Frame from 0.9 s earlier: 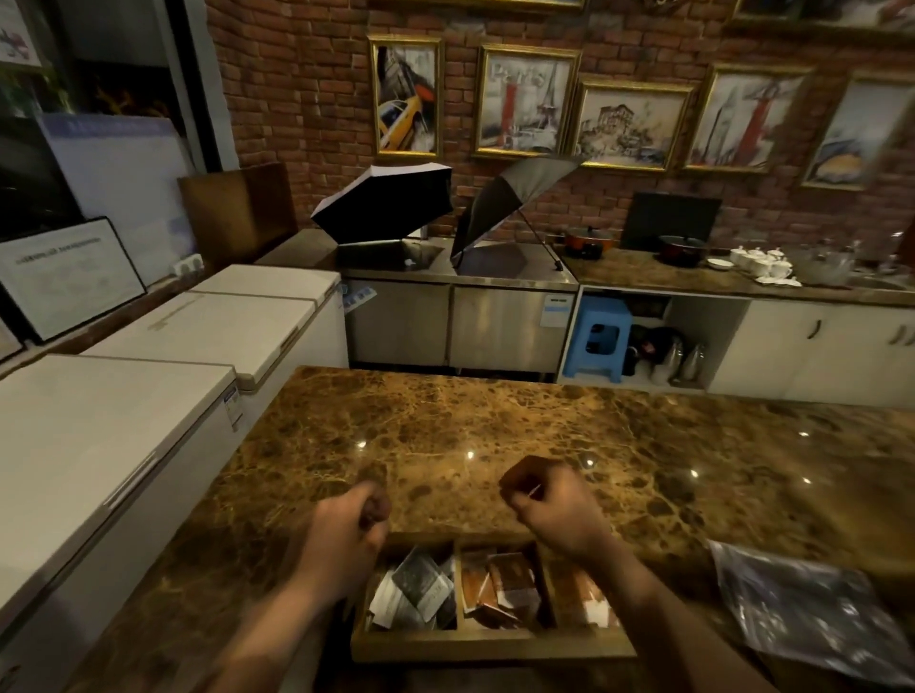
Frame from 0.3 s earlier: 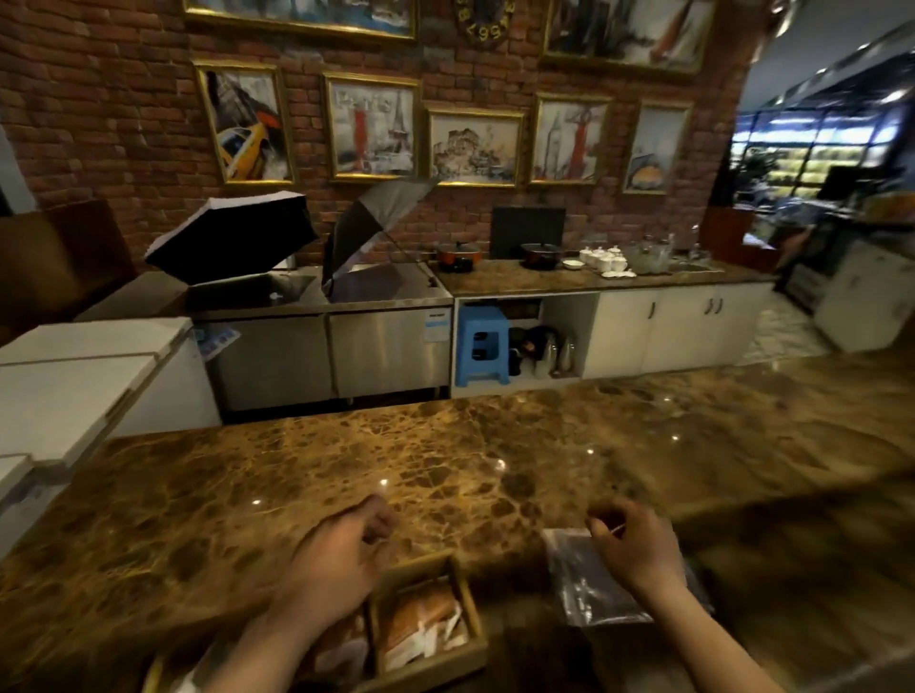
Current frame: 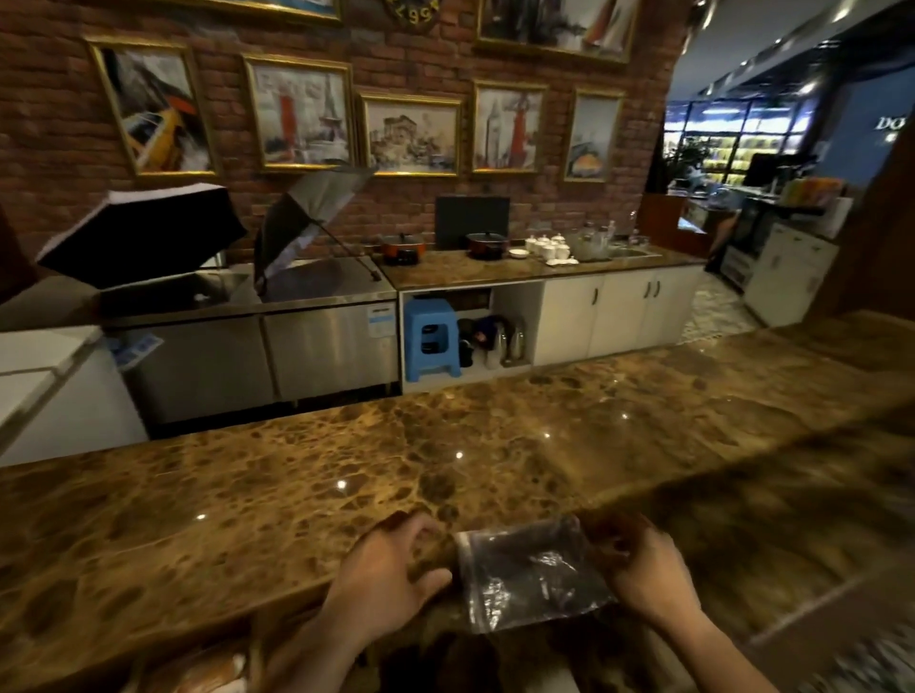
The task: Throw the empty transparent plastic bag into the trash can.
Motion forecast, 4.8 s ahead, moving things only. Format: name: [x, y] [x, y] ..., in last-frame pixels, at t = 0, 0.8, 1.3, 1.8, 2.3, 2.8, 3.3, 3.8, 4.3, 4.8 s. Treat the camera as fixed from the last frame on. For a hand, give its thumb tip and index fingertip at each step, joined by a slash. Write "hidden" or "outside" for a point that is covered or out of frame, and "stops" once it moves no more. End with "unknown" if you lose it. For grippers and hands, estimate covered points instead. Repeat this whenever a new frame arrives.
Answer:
transparent plastic bag: [532, 574] [523, 542] [500, 367] [363, 324] outside hidden hidden hidden hidden outside
left hand: [451, 572]/[440, 527] [490, 579]/[486, 520] [458, 400]/[454, 356] [306, 372]/[298, 312] outside unknown
right hand: [580, 547]/[587, 536] [582, 548]/[574, 543] [568, 384]/[552, 378] [440, 334]/[427, 327] outside unknown

